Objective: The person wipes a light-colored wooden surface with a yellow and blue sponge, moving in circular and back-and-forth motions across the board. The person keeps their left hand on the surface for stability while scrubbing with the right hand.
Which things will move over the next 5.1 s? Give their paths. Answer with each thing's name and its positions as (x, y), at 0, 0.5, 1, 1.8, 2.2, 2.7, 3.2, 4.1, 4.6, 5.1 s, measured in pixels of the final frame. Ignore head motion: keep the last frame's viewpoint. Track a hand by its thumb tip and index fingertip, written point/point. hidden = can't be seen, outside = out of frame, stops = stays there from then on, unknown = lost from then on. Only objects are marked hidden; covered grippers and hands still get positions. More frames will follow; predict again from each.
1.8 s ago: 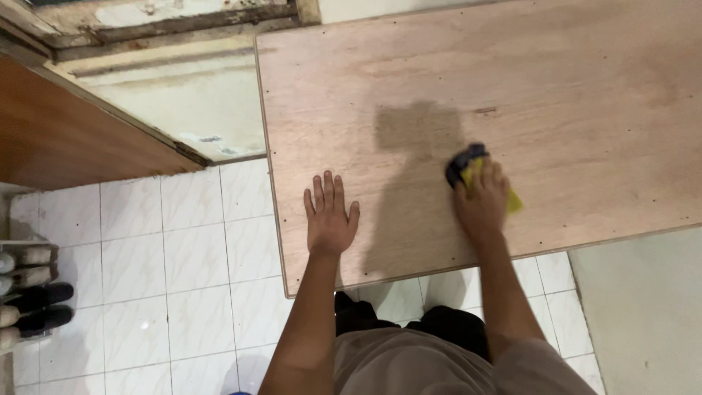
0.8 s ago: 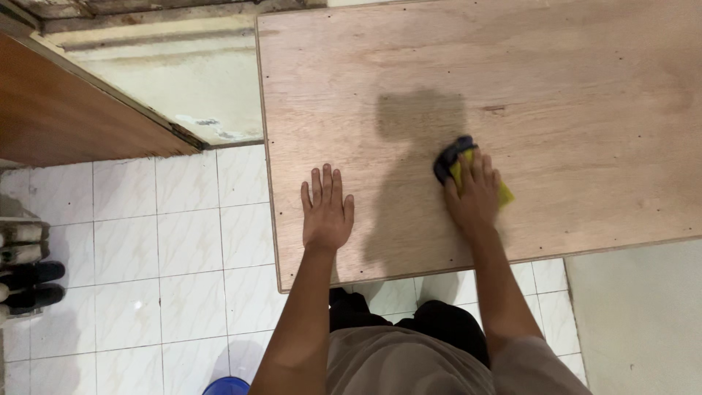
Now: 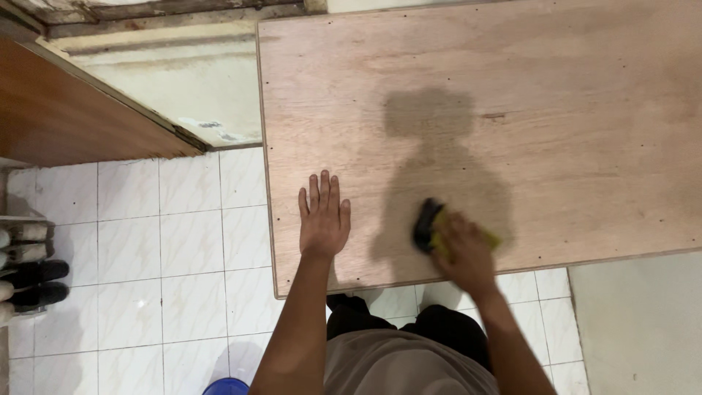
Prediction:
yellow and dark blue sponge cloth: (448, 230) (439, 152) (409, 222) (381, 189) (464, 211) (384, 183) (470, 228) (453, 243) (408, 189) (460, 226)
right hand: (435, 251)/(439, 223) (420, 160)/(443, 140) (400, 241)/(398, 211) (369, 211)/(368, 182) (449, 228)/(454, 199) (371, 204)/(374, 176) (453, 247)/(459, 216) (435, 258)/(442, 229) (390, 205)/(402, 179) (440, 239)/(455, 211)

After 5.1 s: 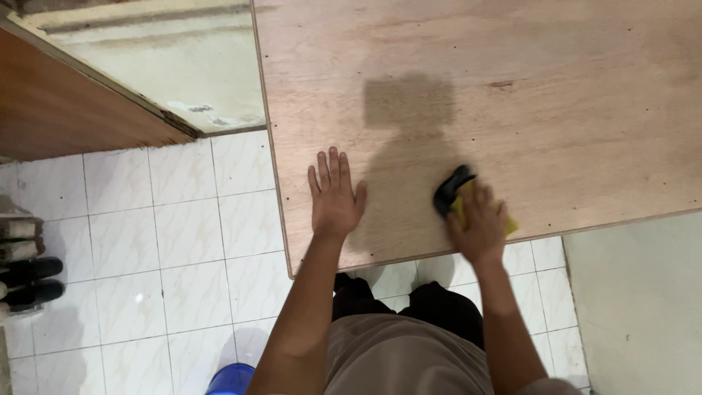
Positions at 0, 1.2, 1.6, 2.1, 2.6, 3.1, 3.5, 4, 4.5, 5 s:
yellow and dark blue sponge cloth: (468, 202) (451, 103) (391, 160) (464, 100) (391, 162) (451, 81) (381, 117) (448, 118) (380, 122) (459, 81)
left hand: (364, 183)/(340, 153) (360, 186)/(335, 159) (358, 182)/(339, 159) (364, 176)/(339, 155) (354, 127)/(328, 111) (361, 130)/(337, 107) (357, 128)/(336, 107) (363, 131)/(338, 109) (358, 126)/(338, 105) (361, 133)/(336, 111)
right hand: (449, 216)/(463, 186) (434, 118)/(441, 89) (385, 186)/(373, 157) (450, 115)/(455, 85) (386, 188)/(370, 160) (436, 99)/(443, 67) (373, 142)/(363, 114) (443, 137)/(432, 117) (369, 147)/(359, 119) (446, 99)/(449, 71)

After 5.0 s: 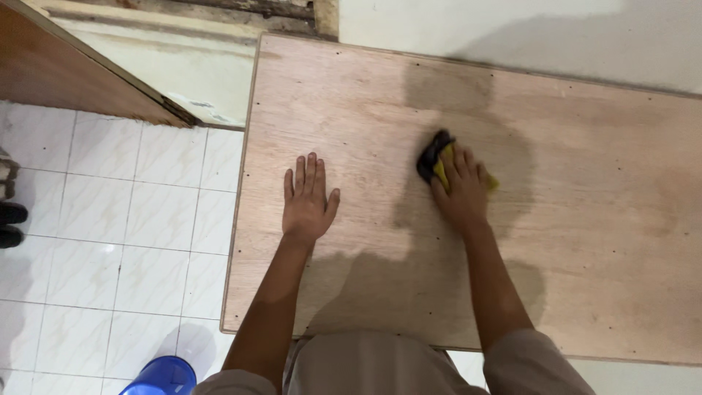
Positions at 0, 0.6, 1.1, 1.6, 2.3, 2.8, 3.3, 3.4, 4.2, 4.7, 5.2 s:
yellow and dark blue sponge cloth: (451, 165) (361, 224) (459, 142) (363, 172) (439, 106) (399, 186) (440, 98) (418, 91) (469, 112) (376, 132) (470, 132)
left hand: (337, 192)/(319, 161) (329, 184)/(316, 158) (336, 188)/(316, 160) (333, 175)/(315, 148) (350, 146)/(333, 113) (351, 144)/(334, 114) (353, 145)/(336, 114) (352, 144)/(337, 114) (351, 141)/(335, 112) (349, 137)/(337, 110) (352, 143)/(336, 114)
right hand: (433, 179)/(445, 150) (352, 249)/(343, 219) (441, 157)/(454, 127) (351, 197)/(348, 167) (420, 120)/(435, 93) (389, 209)/(387, 179) (419, 109)/(438, 83) (398, 107)/(413, 80) (449, 122)/(468, 95) (361, 152)/(363, 126) (450, 143)/(468, 115)

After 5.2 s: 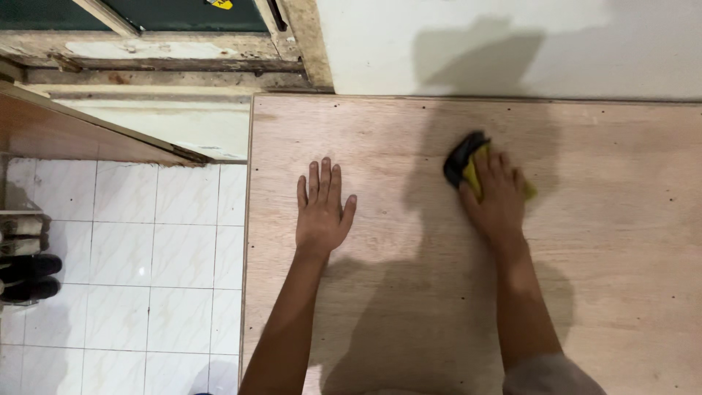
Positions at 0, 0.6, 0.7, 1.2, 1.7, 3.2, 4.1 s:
yellow and dark blue sponge cloth: (483, 170) (378, 182) (393, 203) (461, 124) (404, 209) (473, 134) (496, 144)
right hand: (461, 184)/(480, 150) (361, 205)/(362, 171) (381, 230)/(378, 195) (440, 134)/(464, 108) (391, 232)/(393, 199) (451, 138)/(477, 112) (477, 157)/(493, 125)

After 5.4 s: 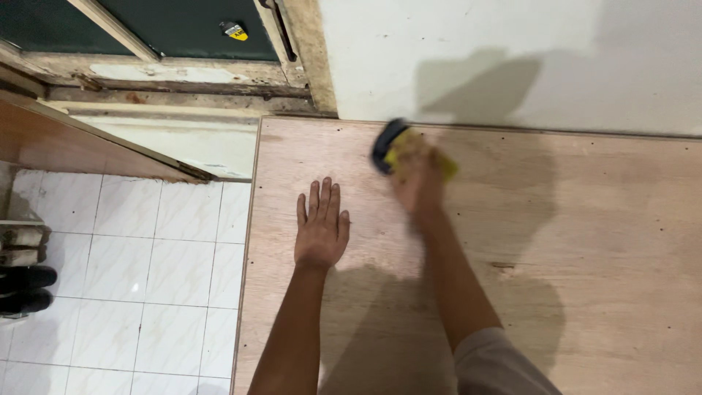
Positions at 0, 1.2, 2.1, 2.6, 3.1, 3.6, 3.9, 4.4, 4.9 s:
yellow and dark blue sponge cloth: (408, 155) (382, 209) (394, 191) (524, 174) (396, 213) (525, 177) (439, 156) (497, 200) (418, 168)
right hand: (399, 170)/(409, 141) (373, 231)/(371, 200) (381, 211)/(383, 182) (506, 182)/(525, 155) (384, 235)/(382, 204) (504, 183)/(524, 157) (422, 172)/(433, 142) (487, 217)/(492, 190) (406, 188)/(413, 160)

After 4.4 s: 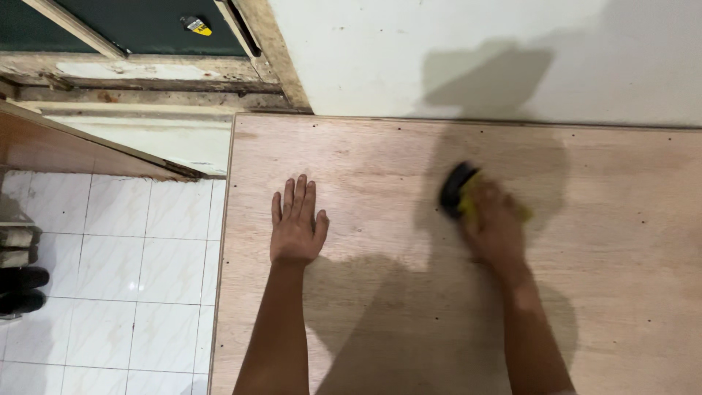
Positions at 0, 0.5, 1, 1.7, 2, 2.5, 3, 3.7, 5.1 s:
yellow and dark blue sponge cloth: (478, 197) (398, 166) (493, 190) (367, 227) (467, 199) (388, 163) (496, 179) (366, 225) (518, 178)
right hand: (468, 215)/(473, 187) (387, 187)/(393, 158) (480, 207)/(491, 178) (360, 252)/(348, 219) (458, 219)/(460, 191) (375, 185)/(379, 155) (482, 194)/(495, 164) (362, 246)/(345, 219) (499, 191)/(516, 161)

